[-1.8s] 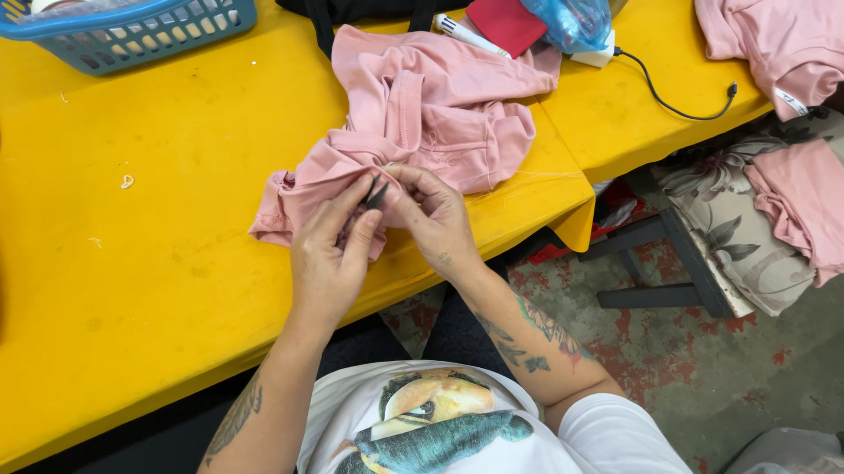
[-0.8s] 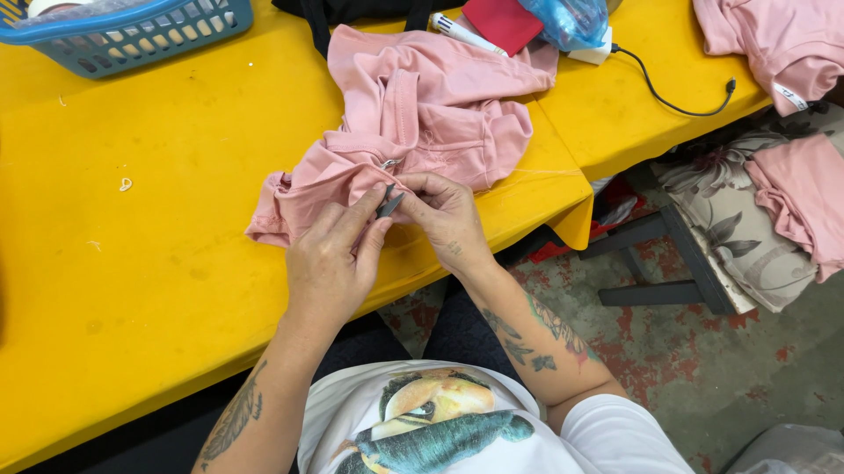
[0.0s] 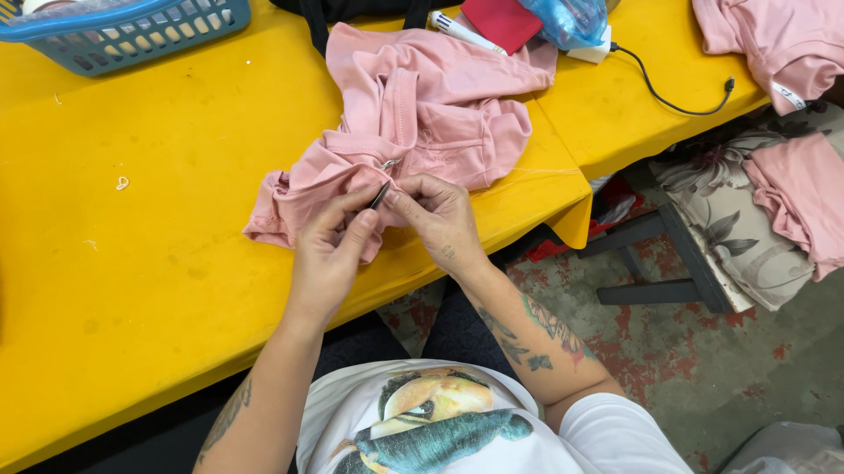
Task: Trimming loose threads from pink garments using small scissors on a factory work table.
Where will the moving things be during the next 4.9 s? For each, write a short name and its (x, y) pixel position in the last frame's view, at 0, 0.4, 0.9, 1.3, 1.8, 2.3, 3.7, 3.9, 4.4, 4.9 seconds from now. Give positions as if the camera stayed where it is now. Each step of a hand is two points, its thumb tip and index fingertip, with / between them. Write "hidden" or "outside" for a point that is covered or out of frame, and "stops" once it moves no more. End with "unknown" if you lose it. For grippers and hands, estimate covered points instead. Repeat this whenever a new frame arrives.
small pink-handled thread snips: (371, 207) (267, 160) (356, 184) (359, 190) (385, 241) (339, 180) (358, 195) (363, 201) stops
left hand: (375, 217)/(381, 192) (274, 170)/(285, 147) (376, 189)/(370, 173) (360, 188)/(366, 182) (407, 238)/(403, 237) (358, 178)/(357, 169) (372, 199)/(368, 162) (368, 208)/(366, 179) (368, 206)/(366, 177) (371, 203)/(370, 174)
right hand: (388, 191)/(385, 185) (388, 192)/(387, 187) (380, 200)/(375, 191) (379, 197)/(379, 197) (384, 188)/(385, 182) (382, 186)/(382, 177) (380, 176)/(377, 163) (379, 179)/(377, 165) (379, 180)/(378, 165) (381, 184)/(379, 171)

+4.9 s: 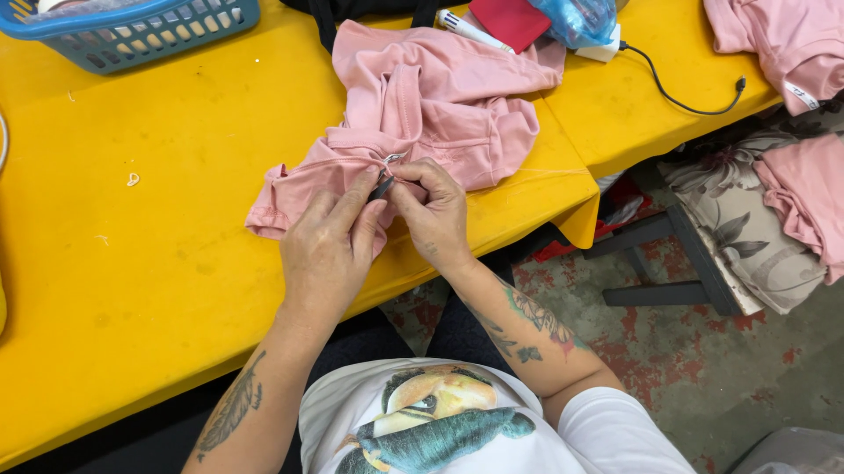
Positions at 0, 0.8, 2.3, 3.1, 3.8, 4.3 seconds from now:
small pink-handled thread snips: (373, 196) (354, 170) (356, 176) (378, 201) (373, 200) (330, 169)
left hand: (378, 201)/(378, 171) (358, 181)/(359, 145) (355, 180)/(368, 155) (387, 207)/(384, 175) (365, 192)/(375, 181) (351, 183)/(343, 150)

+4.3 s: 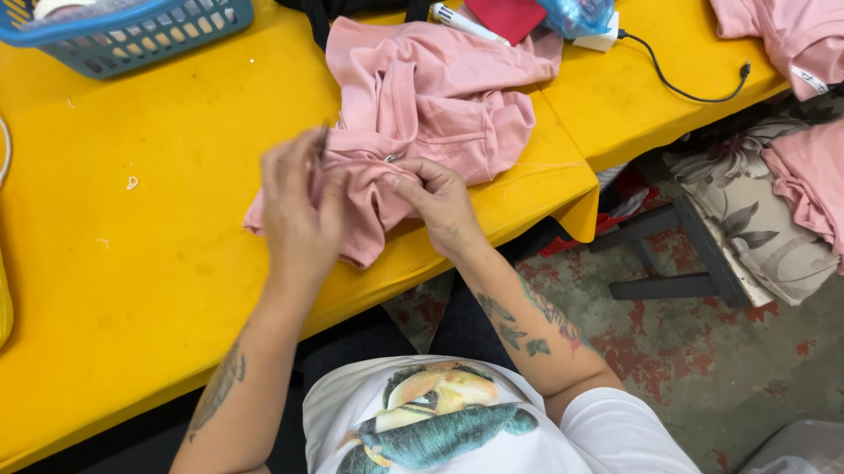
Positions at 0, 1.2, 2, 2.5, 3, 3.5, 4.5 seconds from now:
small pink-handled thread snips: (318, 161) (377, 188) (379, 183) (382, 188) (381, 190) (381, 188) (375, 174)
left hand: (340, 175)/(330, 142) (382, 196)/(383, 160) (383, 189)/(388, 156) (386, 193)/(386, 161) (386, 195)/(388, 163) (385, 195)/(389, 164) (392, 178)/(385, 152)
right hand: (384, 171)/(383, 160) (401, 166)/(395, 153) (398, 166)/(393, 157) (398, 162)/(392, 152) (404, 159)/(393, 154) (404, 163)/(392, 164) (388, 176)/(385, 171)

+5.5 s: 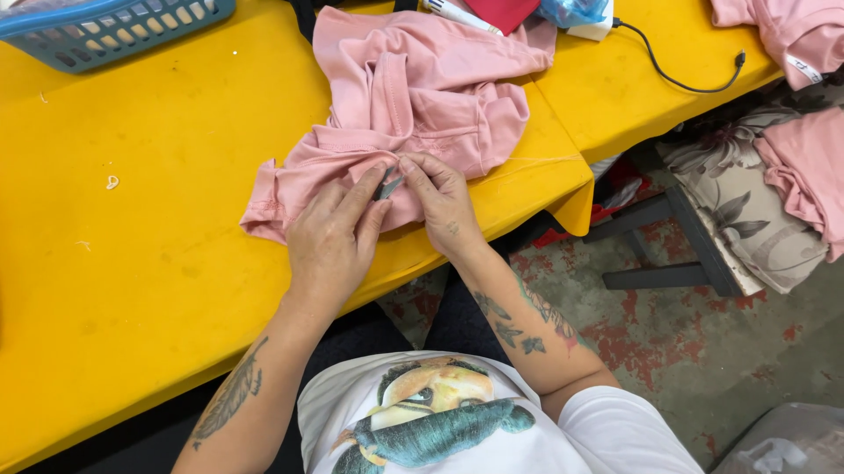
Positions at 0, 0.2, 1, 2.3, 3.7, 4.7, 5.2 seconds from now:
small pink-handled thread snips: (378, 195) (376, 191) (374, 182) (385, 196) (354, 181) (350, 209) (306, 164)
left hand: (384, 199)/(383, 166) (384, 196)/(380, 164) (377, 185)/(385, 161) (394, 203)/(389, 174) (375, 179)/(366, 151) (382, 224)/(388, 233) (329, 174)/(319, 131)
right hand: (402, 158)/(391, 153) (403, 157)/(390, 153) (404, 159)/(392, 160) (395, 173)/(392, 169) (383, 174)/(386, 177) (383, 172)/(384, 168) (424, 145)/(415, 148)

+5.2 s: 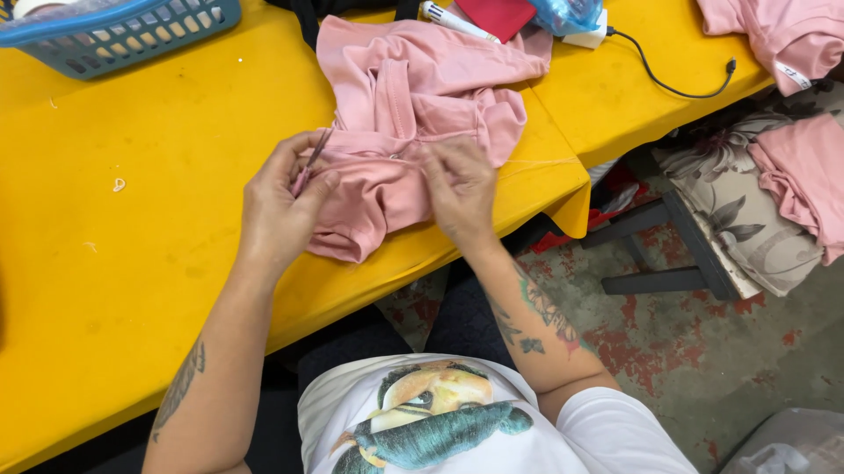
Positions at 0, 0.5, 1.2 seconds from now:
small pink-handled thread snips: (309, 166) (323, 160) (288, 105)
left hand: (331, 176)/(322, 134) (342, 179)/(333, 123) (303, 123)/(313, 79)
right hand: (424, 147)/(415, 151) (386, 177)/(393, 149) (377, 212)/(369, 172)

